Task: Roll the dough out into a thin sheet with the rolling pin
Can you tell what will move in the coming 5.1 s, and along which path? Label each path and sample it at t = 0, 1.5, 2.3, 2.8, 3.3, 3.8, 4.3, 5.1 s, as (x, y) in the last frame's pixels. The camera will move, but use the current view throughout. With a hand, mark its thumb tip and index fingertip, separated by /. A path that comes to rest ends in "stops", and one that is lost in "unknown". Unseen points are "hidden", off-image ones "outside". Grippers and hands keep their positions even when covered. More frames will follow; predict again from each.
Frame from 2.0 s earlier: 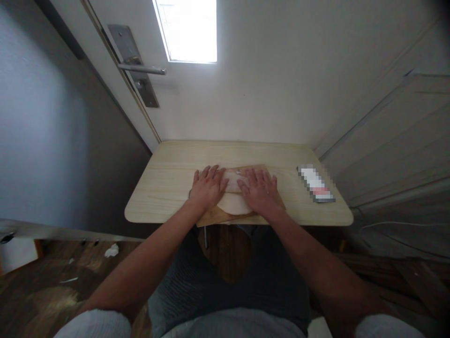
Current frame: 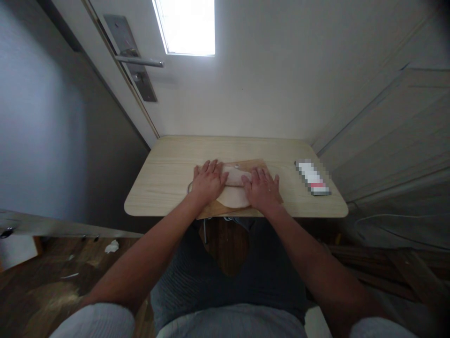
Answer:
wooden rolling pin: (236, 178) (237, 180) (235, 168) (235, 160) (235, 169) (236, 179) (233, 179) (261, 172)
left hand: (226, 175)/(223, 165) (229, 182)/(224, 167) (230, 159)/(229, 153) (230, 150)/(229, 150) (230, 160)/(228, 156) (228, 175)/(225, 167) (212, 180)/(216, 174) (254, 158)/(253, 157)
right hand: (245, 178)/(251, 170) (245, 185)/(254, 173) (242, 161)/(247, 155) unknown

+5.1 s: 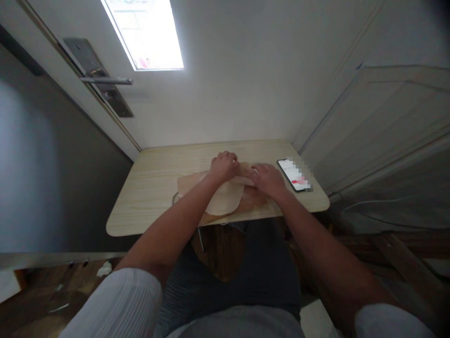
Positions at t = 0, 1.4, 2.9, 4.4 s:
wooden rolling pin: (244, 176) (238, 196) (242, 181) (239, 187)
left hand: (235, 164)/(235, 162) (236, 191)/(231, 177) (240, 171)/(237, 165) (235, 174)/(234, 170)
right hand: (250, 172)/(252, 171) (243, 204)/(250, 188) (247, 178)/(251, 170) (243, 195)/(246, 186)

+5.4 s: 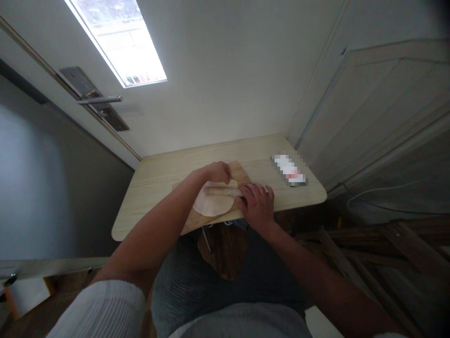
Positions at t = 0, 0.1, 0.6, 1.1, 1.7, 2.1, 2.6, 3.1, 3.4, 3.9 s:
wooden rolling pin: (233, 192) (234, 191) (234, 192) (236, 193) (216, 181) (207, 176) (208, 176) (207, 180) (208, 184) (209, 190)
left hand: (226, 183)/(230, 179) (226, 183)/(230, 181) (231, 180)/(234, 178) (223, 173)/(225, 172) (206, 171)/(207, 171) (197, 171)/(196, 165) (198, 171)/(198, 166) (196, 176)/(196, 172) (196, 181)/(197, 176) (197, 189)/(195, 180)
right hand: (238, 197)/(240, 189) (238, 197)/(239, 189) (238, 197)/(239, 189) (237, 196)/(241, 194) (220, 188)/(223, 185) (209, 180)/(211, 176) (213, 168)/(215, 161) (213, 175)/(217, 170) (215, 181)/(219, 173) (217, 190)/(221, 176)

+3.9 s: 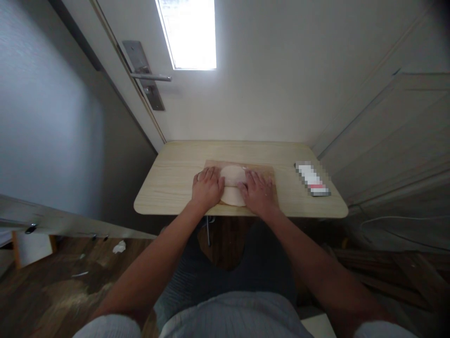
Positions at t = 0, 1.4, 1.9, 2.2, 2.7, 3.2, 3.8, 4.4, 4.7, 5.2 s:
wooden rolling pin: (233, 182) (229, 169) (231, 175) (233, 182) (236, 189) (234, 185) (230, 174) (228, 168) (227, 161) (228, 166)
left hand: (223, 178)/(220, 170) (221, 160)/(221, 155) (223, 170)/(222, 165) (225, 180)/(221, 171) (226, 197)/(222, 181) (226, 189)/(221, 176) (223, 169)/(222, 164) (222, 159)/(221, 155) stops
right hand: (241, 183)/(246, 171) (235, 159)/(238, 154) (239, 171)/(241, 164) (241, 181)/(244, 171) (243, 196)/(248, 182) (242, 189)/(247, 176) (237, 168)/(240, 163) (232, 158)/(237, 153) stops

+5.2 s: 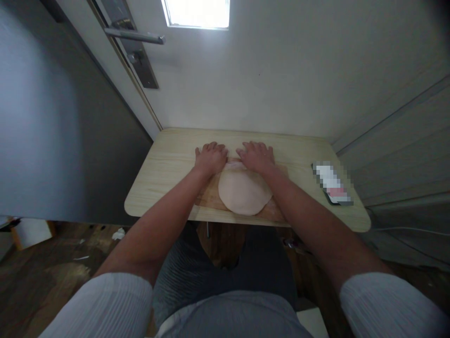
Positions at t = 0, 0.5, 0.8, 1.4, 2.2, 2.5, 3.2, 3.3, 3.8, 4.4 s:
wooden rolling pin: (233, 162) (235, 168) (235, 172) (236, 177) (235, 172) (234, 169) (233, 163) (232, 162) (231, 157) (231, 154)
left hand: (227, 153)/(225, 149) (228, 160)/(227, 154) (230, 166)/(228, 160) unknown
right hand: (239, 151)/(244, 144) (242, 161)/(247, 152) (244, 166)/(249, 158) (244, 175)/(251, 165) (243, 166)/(248, 158) (242, 163)/(246, 155) (238, 156)/(244, 148) (238, 156)/(243, 148) (236, 152)/(243, 145) (235, 148)/(242, 142)

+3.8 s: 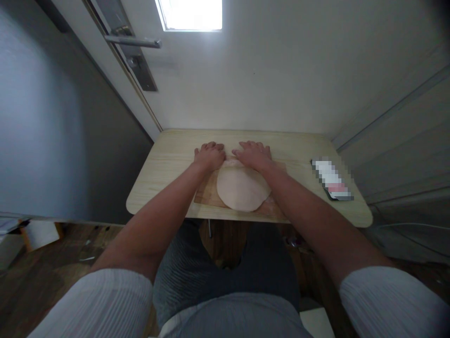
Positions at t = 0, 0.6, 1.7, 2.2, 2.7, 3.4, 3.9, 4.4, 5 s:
wooden rolling pin: (230, 156) (230, 152) (230, 152) (231, 154) (232, 163) (234, 170) (234, 172) (234, 171) (233, 166)
left hand: (224, 153)/(224, 148) (223, 149)/(222, 146) (221, 144)/(219, 147) (223, 152)/(221, 152) (224, 155)/(223, 152) (227, 166)/(225, 161) (227, 169)/(225, 162) (227, 168)/(225, 162) (226, 161)/(224, 157)
right hand: (235, 151)/(241, 144) (233, 147)/(241, 141) (235, 144)/(244, 141) (237, 147)/(245, 144) (241, 153)/(246, 151) (242, 165)/(249, 160) (242, 167)/(251, 160) (242, 166)/(250, 159) (242, 161)/(246, 155)

